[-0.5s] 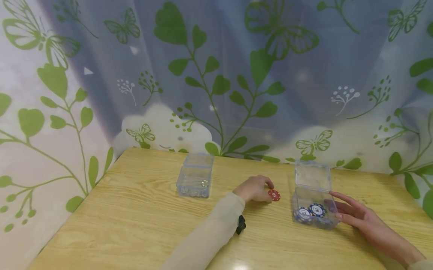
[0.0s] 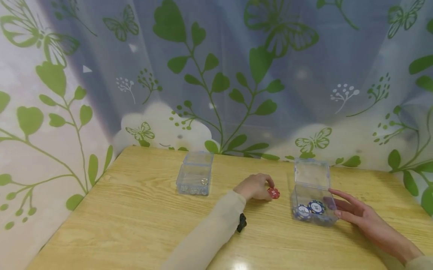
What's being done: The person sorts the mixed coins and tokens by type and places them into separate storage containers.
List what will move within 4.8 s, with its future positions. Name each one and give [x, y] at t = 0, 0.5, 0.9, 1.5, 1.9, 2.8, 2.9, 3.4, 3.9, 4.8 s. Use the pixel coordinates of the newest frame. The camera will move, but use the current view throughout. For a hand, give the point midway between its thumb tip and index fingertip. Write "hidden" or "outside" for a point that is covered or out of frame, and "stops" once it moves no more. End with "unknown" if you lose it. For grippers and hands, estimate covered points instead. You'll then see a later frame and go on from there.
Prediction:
red poker chip: [273, 193] [273, 195] [272, 194] [271, 194] [272, 196] [277, 191] [279, 190] [290, 191] [301, 193] [316, 196]
left hand: [270, 191] [269, 193] [269, 193] [270, 191] [271, 192] [275, 187] [277, 187] [287, 187] [297, 189] [310, 189]

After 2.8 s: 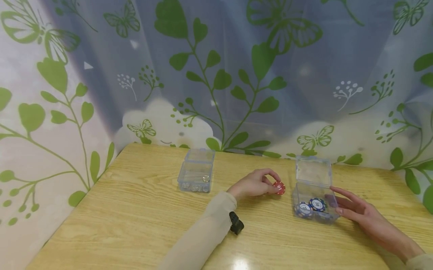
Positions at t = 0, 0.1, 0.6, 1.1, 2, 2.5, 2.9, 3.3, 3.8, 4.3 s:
red poker chip: [279, 188] [280, 188] [292, 189] [303, 191] [318, 194] [316, 199] [313, 198] stops
left hand: [277, 184] [279, 185] [288, 185] [299, 187] [312, 187] [309, 190] [308, 188] [307, 188] [278, 175] [233, 181]

